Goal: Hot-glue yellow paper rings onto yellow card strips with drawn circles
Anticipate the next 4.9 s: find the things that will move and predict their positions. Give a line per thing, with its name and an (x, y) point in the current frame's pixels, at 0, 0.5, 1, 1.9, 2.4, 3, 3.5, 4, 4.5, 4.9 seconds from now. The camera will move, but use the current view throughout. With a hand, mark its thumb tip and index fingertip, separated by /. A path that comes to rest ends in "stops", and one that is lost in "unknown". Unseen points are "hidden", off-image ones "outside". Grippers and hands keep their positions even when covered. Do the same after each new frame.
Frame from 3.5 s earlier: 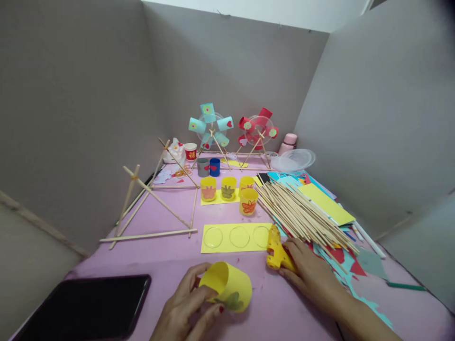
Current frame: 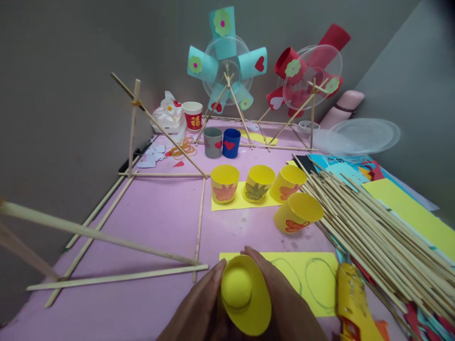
right hand: (247, 297)/(247, 246) (246, 299)/(251, 245) (282, 315)/(266, 252) outside/(332, 323) unknown

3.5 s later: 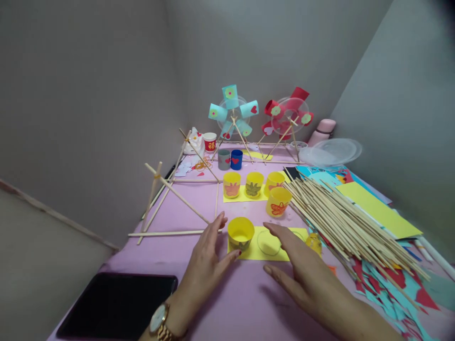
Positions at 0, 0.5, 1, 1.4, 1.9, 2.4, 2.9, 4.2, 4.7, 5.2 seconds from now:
yellow hot glue gun: (314, 245) (314, 245) (314, 245) (314, 245) (314, 245) (314, 245) (314, 245) (314, 245) (320, 260) (335, 246)
left hand: (237, 251)/(223, 215) (258, 248)/(261, 221) (257, 247)/(260, 222) unknown
right hand: (272, 264)/(267, 230) (281, 255)/(276, 220) (294, 248)/(291, 211) (303, 248)/(300, 210) (310, 252)/(306, 210) (316, 247)/(310, 208) (316, 248)/(309, 209) (326, 286)/(319, 258) (331, 278)/(324, 265) (340, 254)/(332, 282)

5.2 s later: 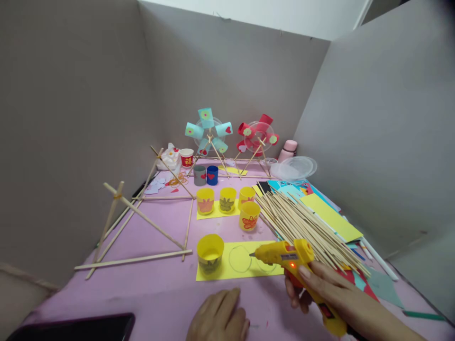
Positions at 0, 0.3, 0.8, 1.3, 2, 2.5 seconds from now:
yellow hot glue gun: (291, 258) (255, 244) (236, 239) (233, 237) (242, 233) (253, 247)
right hand: (294, 265)/(291, 295) (266, 259)/(277, 289) (252, 257)/(273, 280) (251, 255)/(268, 272) (257, 249)/(264, 263) (272, 268)/(278, 284)

